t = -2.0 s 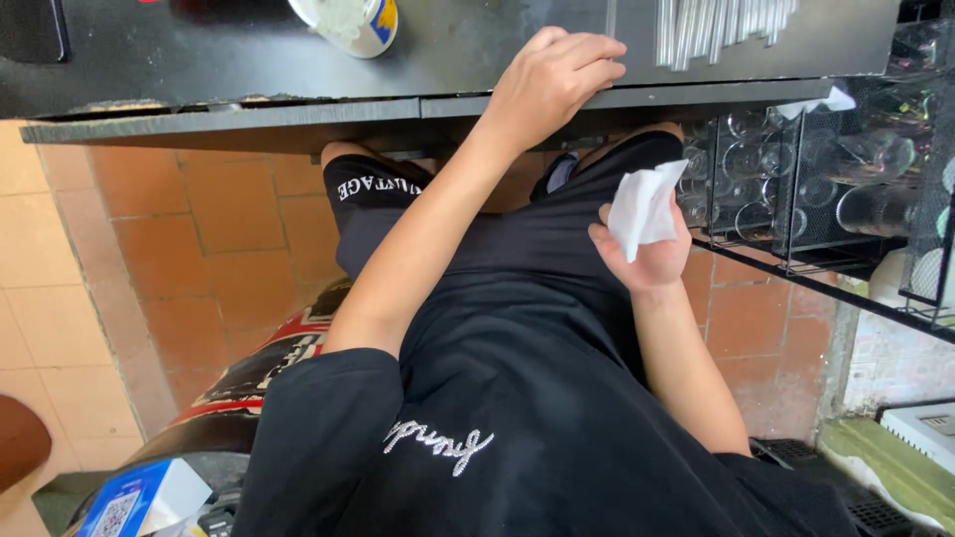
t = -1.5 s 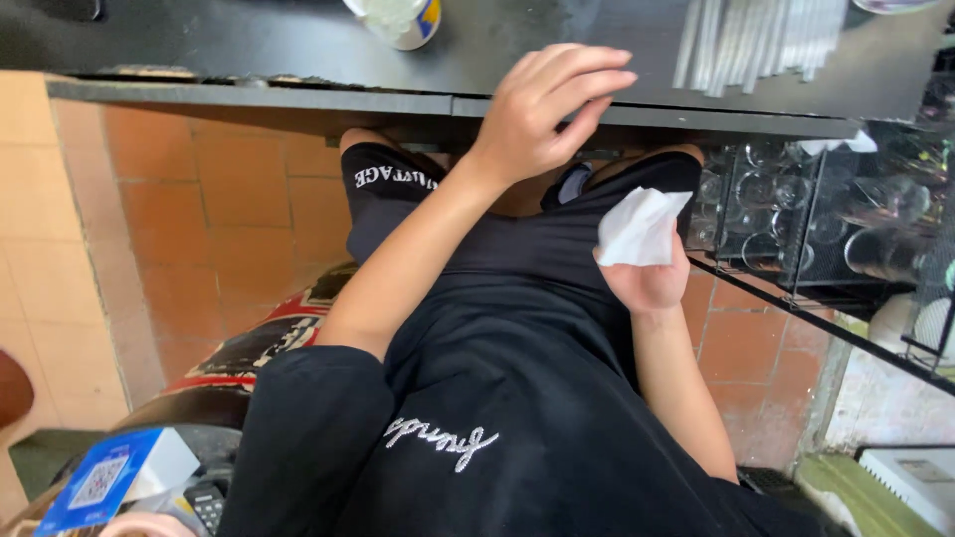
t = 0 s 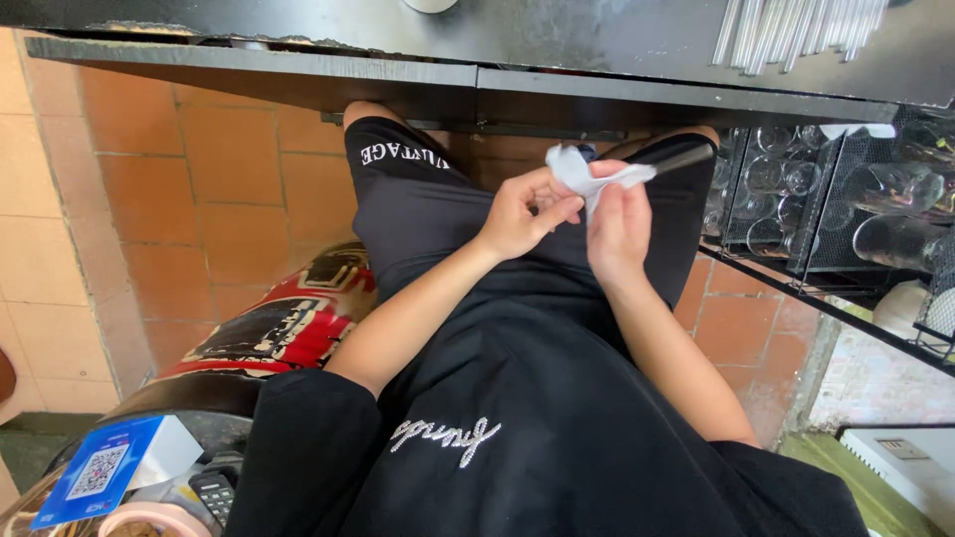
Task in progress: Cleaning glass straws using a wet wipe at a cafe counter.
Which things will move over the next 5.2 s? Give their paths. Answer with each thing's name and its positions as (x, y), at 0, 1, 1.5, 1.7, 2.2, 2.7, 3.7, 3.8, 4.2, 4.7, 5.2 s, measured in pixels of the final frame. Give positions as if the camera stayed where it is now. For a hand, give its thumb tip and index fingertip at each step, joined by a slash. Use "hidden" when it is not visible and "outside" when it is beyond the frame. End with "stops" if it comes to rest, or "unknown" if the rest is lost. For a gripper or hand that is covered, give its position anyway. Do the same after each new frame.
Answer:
white wet wipe: (588, 175) (646, 147) (594, 165) (631, 162) (624, 152) (610, 155) (643, 145) (635, 144) (625, 142) (649, 149) (642, 144)
clear glass straw: (645, 173) (614, 172) (617, 168) (606, 176) (598, 167) (604, 169) (602, 164) (599, 166) (603, 164) (606, 161) (612, 165)
left hand: (572, 201)/(567, 200) (560, 187)/(559, 193) (559, 184)/(559, 188) (562, 192)/(558, 187) (547, 170)/(539, 199) (560, 188)/(561, 183) (550, 169)/(552, 186) (548, 168)/(551, 186) (558, 182)/(561, 180) stops
right hand: (615, 186)/(599, 170) (669, 154)/(654, 137) (607, 170)/(596, 166) (666, 161)/(639, 143) (650, 157)/(631, 140) (642, 155)/(623, 147) (662, 154)/(646, 139) (645, 152)/(631, 139) (649, 152)/(634, 138) (661, 150)/(649, 136) (671, 153)/(651, 133)

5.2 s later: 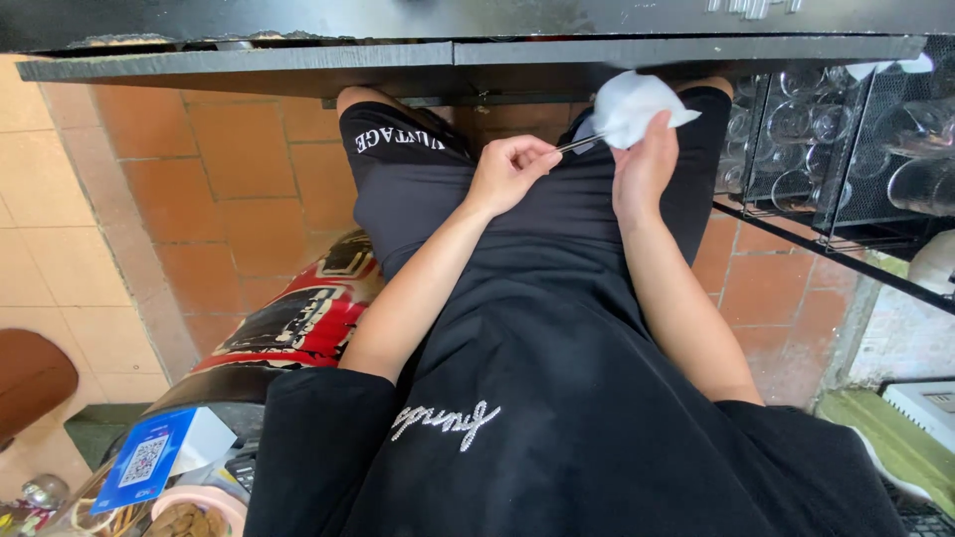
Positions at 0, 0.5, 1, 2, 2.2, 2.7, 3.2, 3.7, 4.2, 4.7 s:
white wet wipe: (637, 107) (588, 129) (642, 110) (559, 175) (560, 171) (549, 172) (545, 177) (551, 180) (538, 195) (562, 182)
clear glass straw: (606, 133) (601, 126) (604, 131) (537, 145) (537, 143) (535, 137) (563, 180) (515, 141) (530, 154) (546, 149)
left hand: (558, 158)/(557, 157) (557, 162)/(556, 161) (553, 155)/(557, 161) (509, 123)/(506, 97) (496, 114)/(499, 95) (509, 122)/(497, 90) (539, 138)/(543, 129) (456, 98)/(464, 85) (516, 123)/(521, 110) (514, 119)/(515, 121)
right hand: (668, 113)/(647, 94) (597, 127)/(586, 134) (656, 116)/(640, 114) (560, 155)/(545, 169) (565, 152)/(547, 159) (561, 153)/(548, 161) (560, 163)/(544, 171) (560, 157)/(545, 174) (536, 177)/(530, 188) (561, 168)/(547, 181)

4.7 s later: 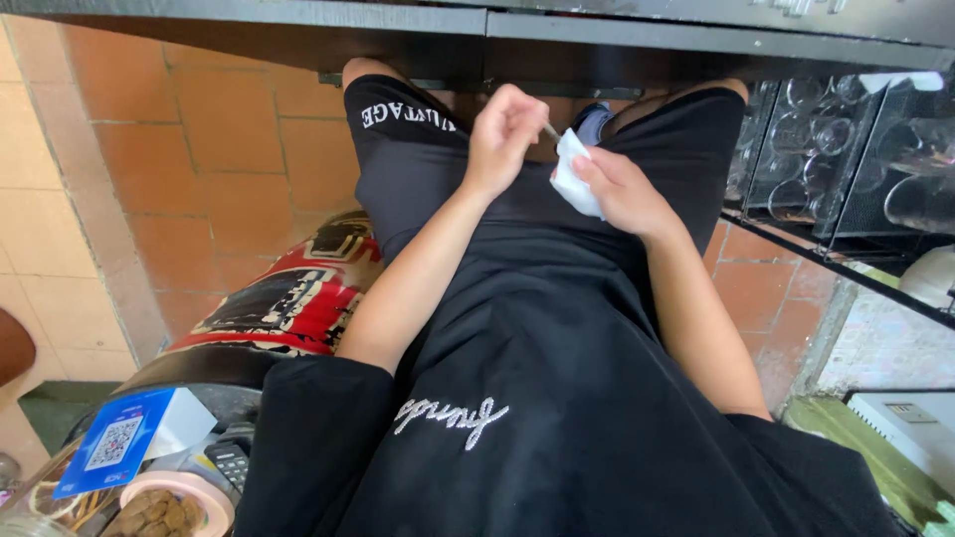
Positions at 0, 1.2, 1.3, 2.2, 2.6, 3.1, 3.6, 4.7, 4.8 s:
white wet wipe: (575, 176) (620, 118) (620, 129) (714, 96) (681, 103) (678, 98) (681, 115) (671, 106) (654, 113)
clear glass straw: (561, 140) (657, 137) (658, 133) (649, 144) (642, 141) stops
left hand: (532, 107)/(532, 109) (575, 149)/(583, 163) (583, 162)/(585, 178) (583, 170)/(586, 181) stops
right hand: (575, 162)/(559, 174) (635, 147)/(620, 137) (643, 147)/(629, 151) (719, 113)/(702, 113) (685, 122)/(688, 98) (707, 102)/(684, 87) (672, 113)/(659, 103) (668, 114)/(674, 104) (646, 123)/(656, 107)

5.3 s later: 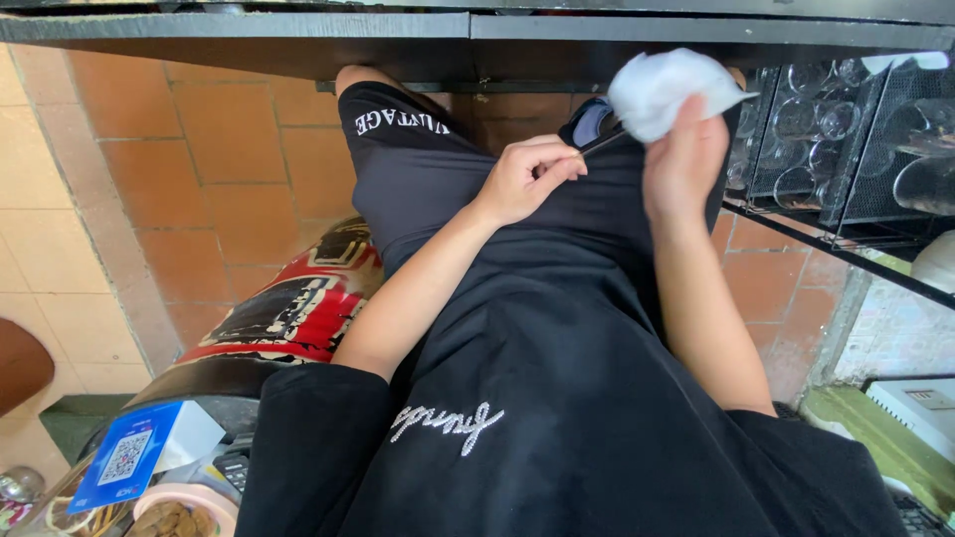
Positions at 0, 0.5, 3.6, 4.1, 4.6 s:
white wet wipe: (671, 92) (684, 105) (603, 163) (614, 128) (587, 128)
clear glass straw: hidden hidden hidden (594, 98) (607, 118)
left hand: (575, 164)/(583, 168) (577, 170)/(581, 176) outside (516, 164)/(501, 163) (559, 162)/(554, 162)
right hand: (686, 97)/(662, 92) (702, 107)/(685, 96) (657, 148)/(607, 127) (700, 139)/(615, 89) (651, 140)/(586, 114)

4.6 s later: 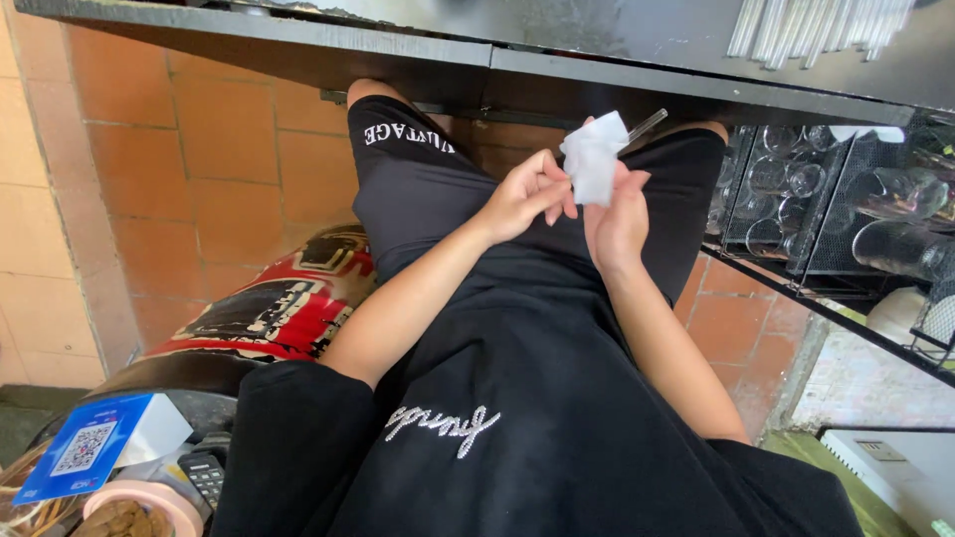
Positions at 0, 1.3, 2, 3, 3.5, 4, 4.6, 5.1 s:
white wet wipe: (594, 155) (636, 157) (630, 155) (601, 162) (626, 162) (612, 162) (645, 169) (627, 152)
clear glass straw: (613, 148) (599, 171) (605, 172) (596, 171) (600, 176) (591, 175) (602, 181) (592, 171)
right hand: (653, 172)/(594, 142) (658, 148)/(640, 130) (663, 153)/(640, 138) (620, 160)/(602, 153) (652, 163)/(630, 149) (642, 160)/(620, 150) (671, 162)/(643, 155) (660, 153)/(635, 134)

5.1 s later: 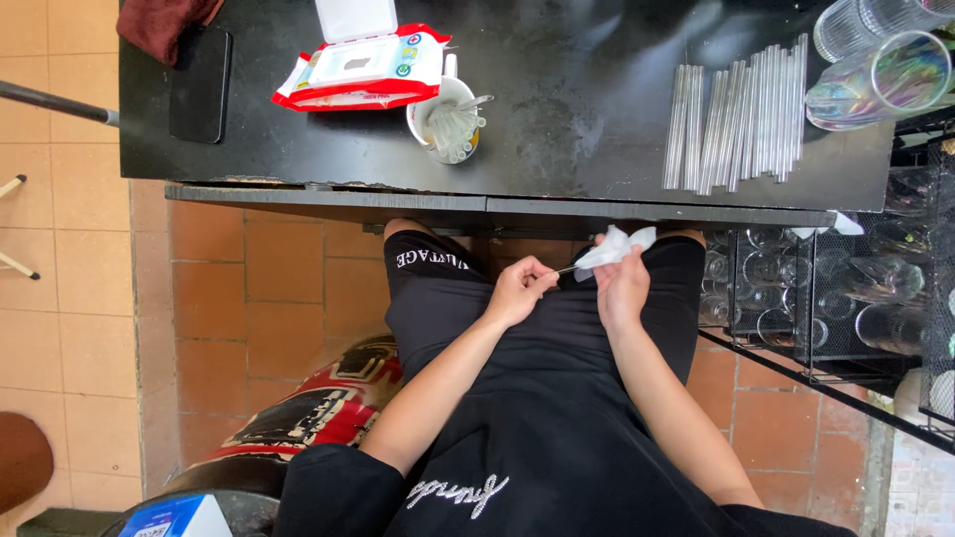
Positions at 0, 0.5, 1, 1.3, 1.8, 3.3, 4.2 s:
white wet wipe: (613, 248) (608, 247) (602, 248) (592, 250) (619, 247) (633, 253) (615, 253)
right hand: (640, 247)/(618, 232) (622, 246)/(604, 239) (616, 246)/(603, 238) (601, 247)/(586, 247) (645, 248)/(622, 239) (660, 249)/(639, 241) (636, 245)/(622, 233)

